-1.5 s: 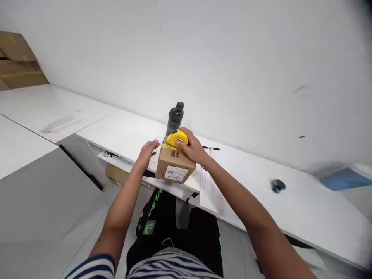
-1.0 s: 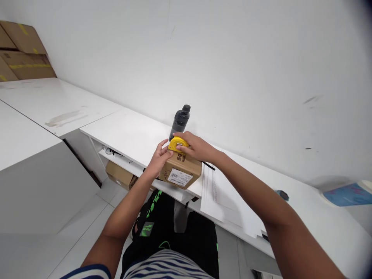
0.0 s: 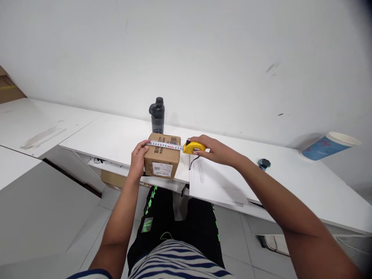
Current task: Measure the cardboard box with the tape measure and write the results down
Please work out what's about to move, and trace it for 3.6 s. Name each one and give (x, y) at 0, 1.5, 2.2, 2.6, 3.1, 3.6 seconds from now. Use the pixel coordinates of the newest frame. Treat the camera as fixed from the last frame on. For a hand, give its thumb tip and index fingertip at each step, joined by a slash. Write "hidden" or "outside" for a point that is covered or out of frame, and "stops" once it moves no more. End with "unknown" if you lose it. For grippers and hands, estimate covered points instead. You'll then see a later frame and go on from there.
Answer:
yellow tape measure: (194, 147) (192, 148) (194, 148) (169, 142) (160, 144) (201, 178)
left hand: (147, 147)/(149, 141) (148, 148)/(150, 142) (148, 147)/(150, 142) (149, 146)/(149, 139) (146, 146)/(141, 137) (191, 167)/(192, 169)
right hand: (195, 152)/(187, 142) (193, 153)/(186, 141) (195, 154)/(189, 142) (168, 146)/(162, 134) (162, 151)/(157, 135) (208, 187)/(210, 157)

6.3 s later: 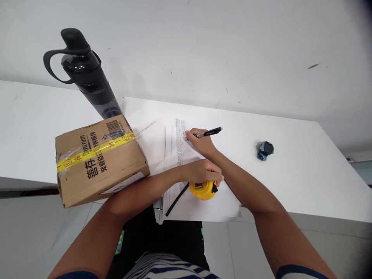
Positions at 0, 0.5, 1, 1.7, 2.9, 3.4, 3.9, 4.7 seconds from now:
black pen: (208, 133) (208, 134) (209, 133) (210, 132) (193, 138) stops

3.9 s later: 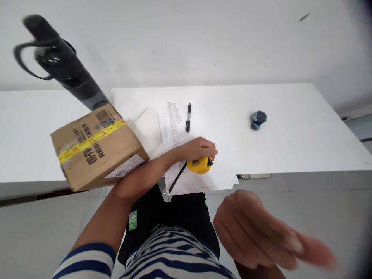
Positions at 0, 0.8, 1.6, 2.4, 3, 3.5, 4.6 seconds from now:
yellow tape measure: (200, 164) outside (129, 118) (147, 188) (121, 180) (116, 180) (140, 168)
small cardboard box with yellow tape: (98, 148) (98, 148) (98, 148) (98, 148) (98, 148) (98, 148) (102, 159)

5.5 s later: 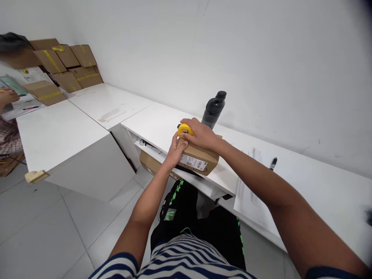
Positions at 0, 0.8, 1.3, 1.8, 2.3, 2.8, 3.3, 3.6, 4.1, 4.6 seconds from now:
yellow tape measure: (185, 130) (245, 147) (236, 138) (233, 130) (274, 183) (267, 179) stops
black pen: (273, 164) (273, 164) (273, 164) (273, 164) (273, 164) (281, 156) (299, 157) (292, 156) (294, 155) (295, 155)
left hand: (187, 142)/(181, 131) (190, 140)/(188, 130) (198, 138)/(196, 129) (212, 134)/(196, 123) (293, 184)/(283, 178) (277, 181)/(261, 177) (279, 179)/(263, 175) stops
right hand: (184, 134)/(180, 123) (242, 151)/(239, 138) (232, 145)/(240, 118) (228, 136)/(241, 112) (298, 158)/(300, 145) (278, 151)/(279, 153) (276, 153)/(276, 155) (273, 155)/(273, 158) stops

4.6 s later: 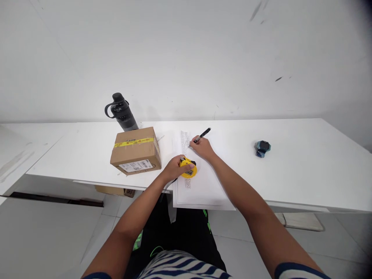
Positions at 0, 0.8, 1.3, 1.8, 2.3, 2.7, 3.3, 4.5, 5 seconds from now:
yellow tape measure: (188, 168) (189, 168) (189, 168) (189, 168) (188, 171) (132, 176) (112, 150) (153, 142) (153, 140)
black pen: (202, 136) (203, 136) (203, 136) (202, 136) (196, 159) stops
left hand: (194, 167)/(186, 165) (194, 167)/(187, 166) (194, 167)/(186, 166) (194, 168)/(186, 166) (196, 178)/(187, 173) (103, 220)/(115, 166) (118, 160)/(112, 148) (121, 157)/(117, 147) (120, 156)/(117, 147)
right hand: (191, 143)/(193, 144) (192, 144)/(194, 145) (193, 144)/(194, 144) (192, 144)/(194, 145) (202, 144)/(198, 138) (135, 190)/(141, 162) (108, 159)/(117, 148) (147, 154)/(152, 143) (152, 151)/(157, 142)

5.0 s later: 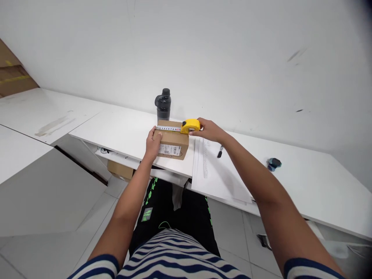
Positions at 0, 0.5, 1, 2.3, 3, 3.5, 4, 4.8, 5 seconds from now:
yellow tape measure: (191, 126) (164, 122) (165, 121) (169, 121) (176, 114) (145, 129) (147, 127) (159, 127) (182, 128)
small cardboard box with yellow tape: (173, 140) (172, 144) (172, 148) (172, 148) (162, 142) (152, 152) (159, 151) stops
right hand: (189, 134)/(193, 129) (160, 127)/(167, 125) (162, 124)/(166, 111) (166, 125)/(171, 111) (174, 115)/(177, 115) (144, 136)/(146, 126) (145, 134)/(149, 128) (159, 135)/(160, 129) (182, 136)/(181, 129)

